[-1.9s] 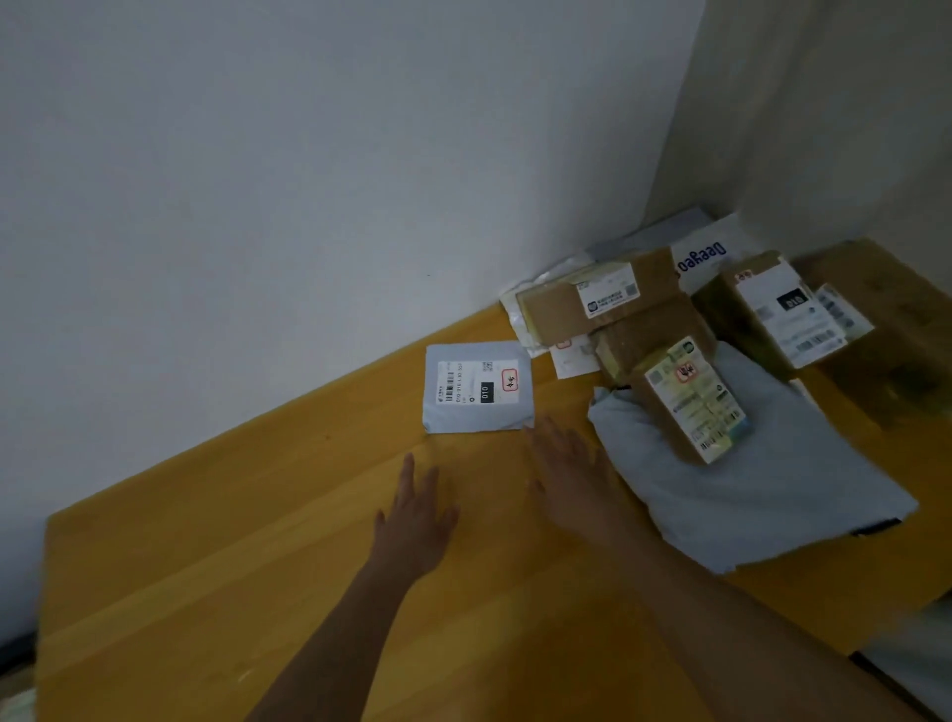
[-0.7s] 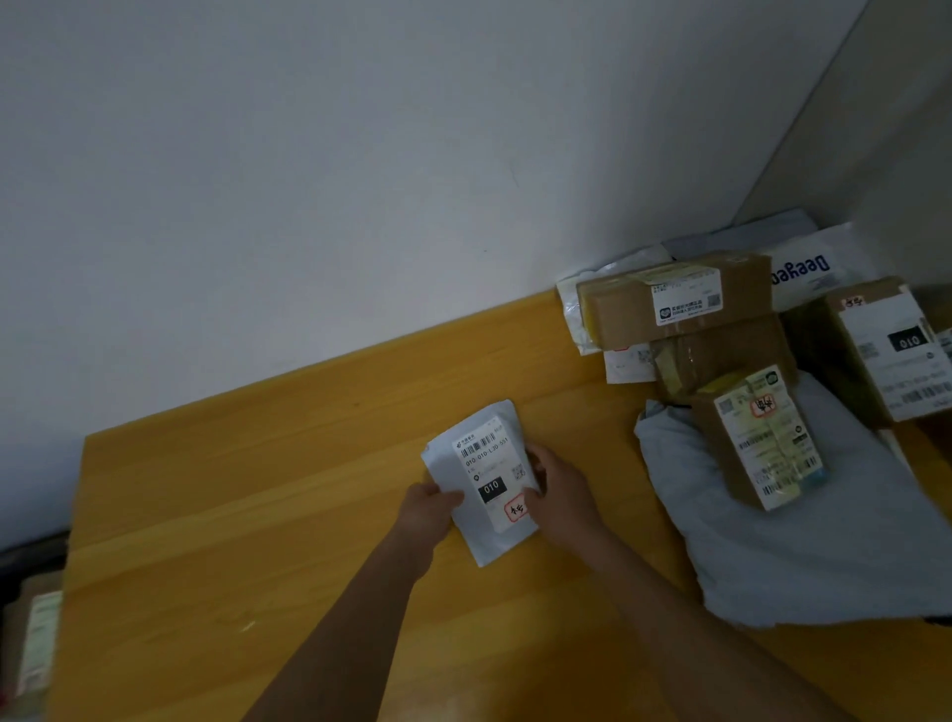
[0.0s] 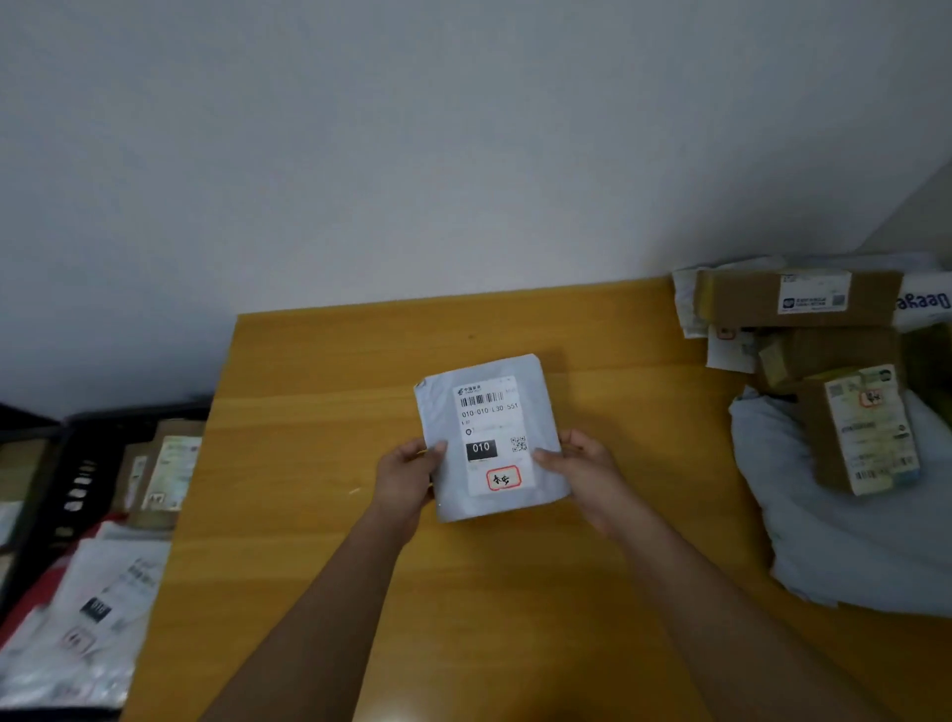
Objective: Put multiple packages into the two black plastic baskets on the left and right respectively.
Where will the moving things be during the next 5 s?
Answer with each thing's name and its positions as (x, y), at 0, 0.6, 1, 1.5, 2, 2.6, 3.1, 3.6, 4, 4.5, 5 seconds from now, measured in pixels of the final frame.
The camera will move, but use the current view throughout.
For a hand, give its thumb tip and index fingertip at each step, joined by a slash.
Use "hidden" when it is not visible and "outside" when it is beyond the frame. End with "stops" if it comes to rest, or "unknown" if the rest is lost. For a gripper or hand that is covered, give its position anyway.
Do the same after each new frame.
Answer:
small gray mailer bag: (491, 436) (69, 659) outside outside outside (10, 593) outside (46, 625) (45, 630) outside outside
left hand: (445, 447)/(448, 443) (13, 668)/(37, 655) outside outside outside outside outside/(18, 600) (55, 684)/(73, 601) (33, 702)/(80, 615) outside outside
right hand: (532, 456)/(540, 447) (162, 646)/(143, 644) outside outside outside (46, 606)/(44, 605) (18, 664)/(46, 579) (38, 670)/(68, 588) (29, 666)/(64, 594) outside/(24, 606) outside

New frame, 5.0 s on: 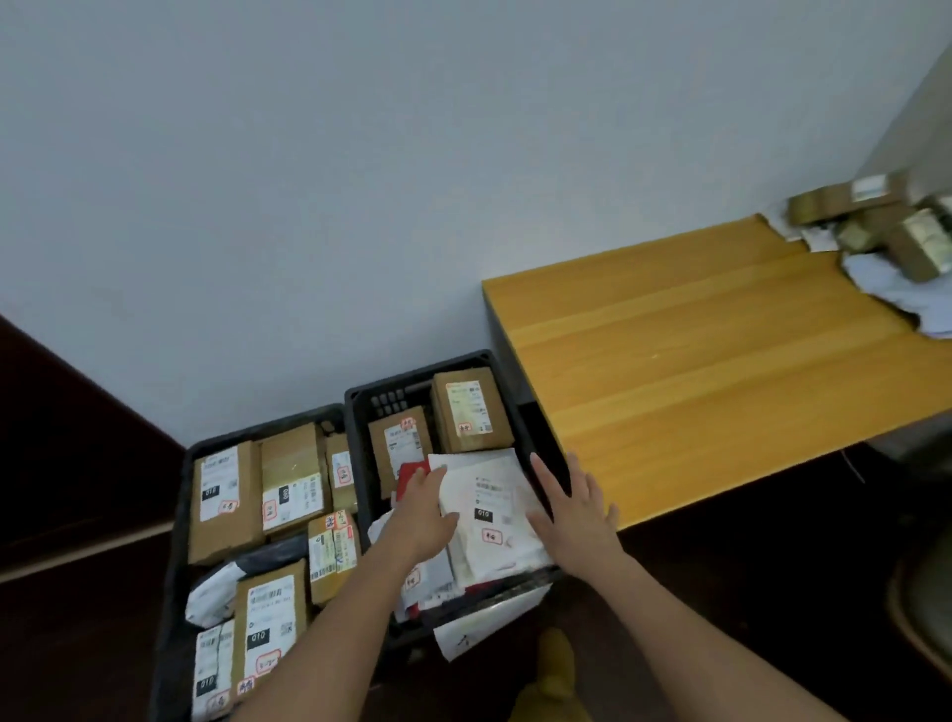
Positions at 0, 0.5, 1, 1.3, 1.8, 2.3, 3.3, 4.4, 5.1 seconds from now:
brown box with white 010 label: hidden outside outside outside outside outside outside (925, 230) outside
left hand: (458, 509)/(443, 460) (691, 424)/(678, 370) (949, 374)/(933, 321) (934, 314)/(924, 266) (936, 235)/(922, 197) (896, 234)/(871, 208) (860, 200)/(834, 195) (910, 191)/(904, 184) (950, 157)/(921, 149)
right hand: (530, 507)/(536, 453) (775, 448)/(798, 391) outside outside outside (950, 245)/outside (895, 257)/(896, 247) (946, 235)/outside outside

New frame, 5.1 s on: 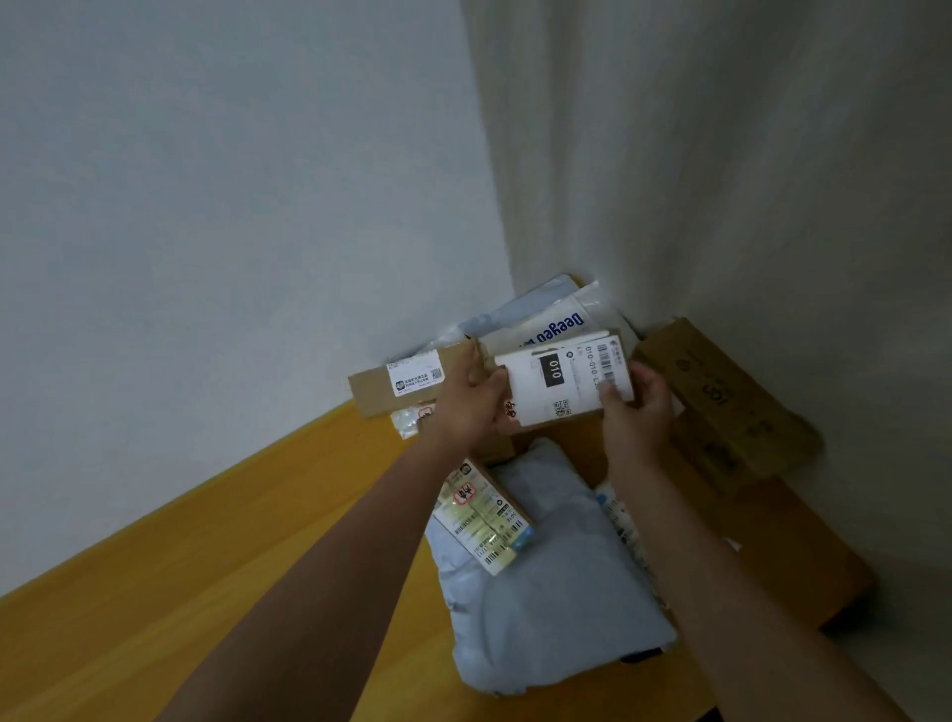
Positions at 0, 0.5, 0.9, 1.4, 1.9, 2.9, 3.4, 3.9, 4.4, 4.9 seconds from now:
brown box with white 010 label: (562, 381) (429, 415) (183, 534) outside outside outside outside outside outside outside
left hand: (500, 369)/(480, 338) (360, 448)/(344, 465) (99, 649)/(133, 611) outside outside unknown
right hand: (604, 387)/(623, 365) (471, 368)/(462, 349) (168, 526)/(203, 440) outside outside outside outside outside outside outside

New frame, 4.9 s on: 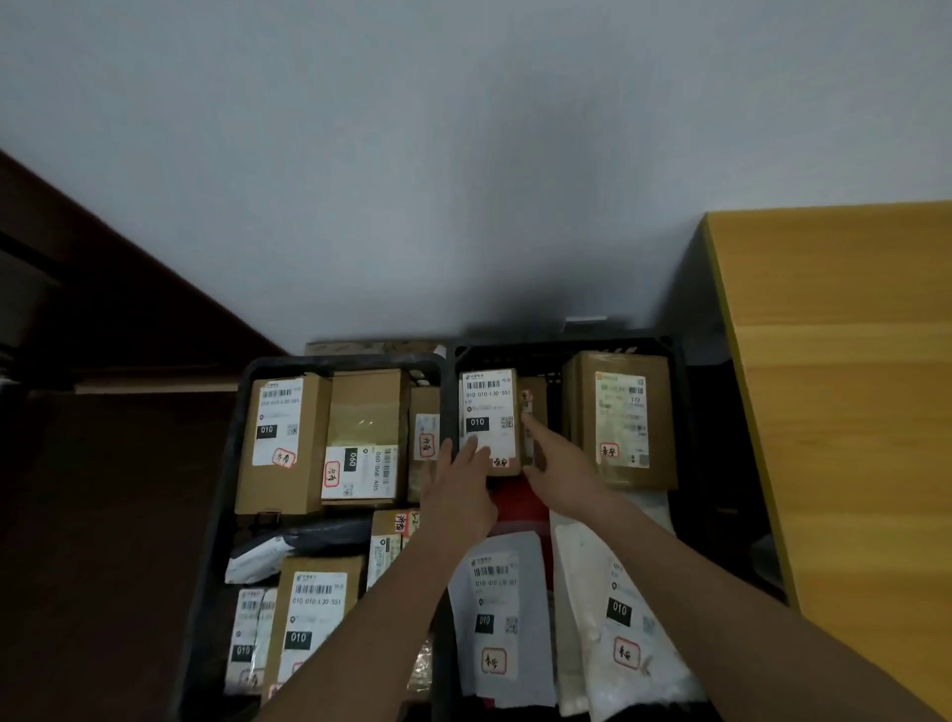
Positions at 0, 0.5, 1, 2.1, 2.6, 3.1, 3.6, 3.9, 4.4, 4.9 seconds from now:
left hand: (479, 487)/(484, 440) (636, 439)/(650, 338) outside outside outside outside outside outside outside outside
right hand: (530, 468)/(528, 410) (721, 483)/(742, 374) outside unknown

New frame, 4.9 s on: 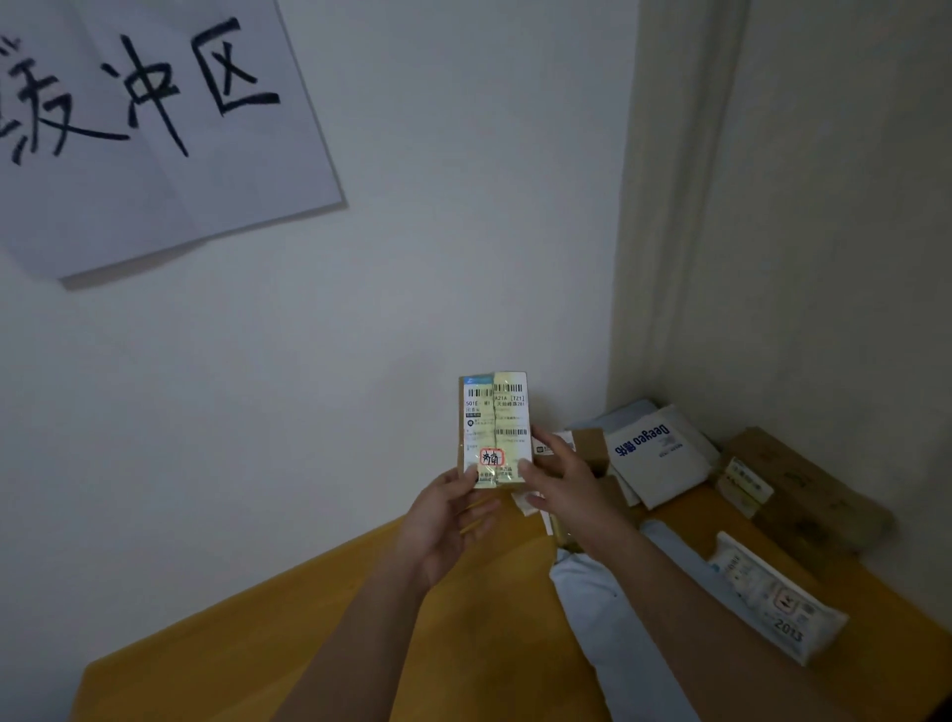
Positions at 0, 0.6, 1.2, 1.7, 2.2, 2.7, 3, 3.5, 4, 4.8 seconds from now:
small box with yellow-green taped label: (495, 429) (444, 431) (373, 522) (249, 658) outside hidden hidden hidden hidden outside
left hand: (478, 472)/(490, 470) (432, 489)/(441, 466) (386, 551)/(389, 555) (290, 713)/(284, 695) outside unknown
right hand: (519, 465)/(523, 427) (484, 469)/(476, 419) (410, 552)/(404, 503) (311, 676)/(290, 617) outside unknown

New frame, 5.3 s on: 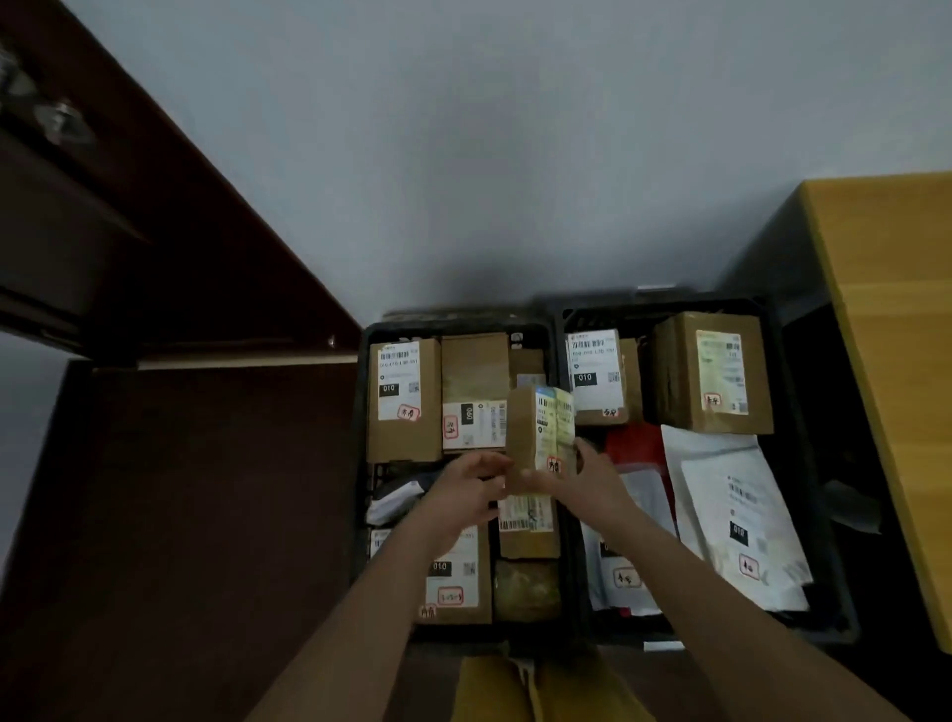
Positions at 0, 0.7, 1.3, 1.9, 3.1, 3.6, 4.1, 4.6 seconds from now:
small box with yellow-green taped label: (541, 438) (509, 529) (508, 600) (516, 597) (503, 599) (500, 600) (388, 564) (385, 568)
left hand: (501, 480)/(511, 465) (463, 493)/(479, 481) (474, 588)/(470, 560) (469, 606)/(478, 580) (473, 600)/(457, 580) (483, 596)/(464, 569) (350, 565)/(332, 550) (394, 580)/(368, 526)
right hand: (525, 478)/(553, 453) (490, 583)/(533, 511) (521, 636)/(523, 565) (556, 633)/(543, 581) (531, 612)/(525, 557) (509, 590)/(497, 537) (393, 559)/(422, 537) (402, 564)/(416, 546)

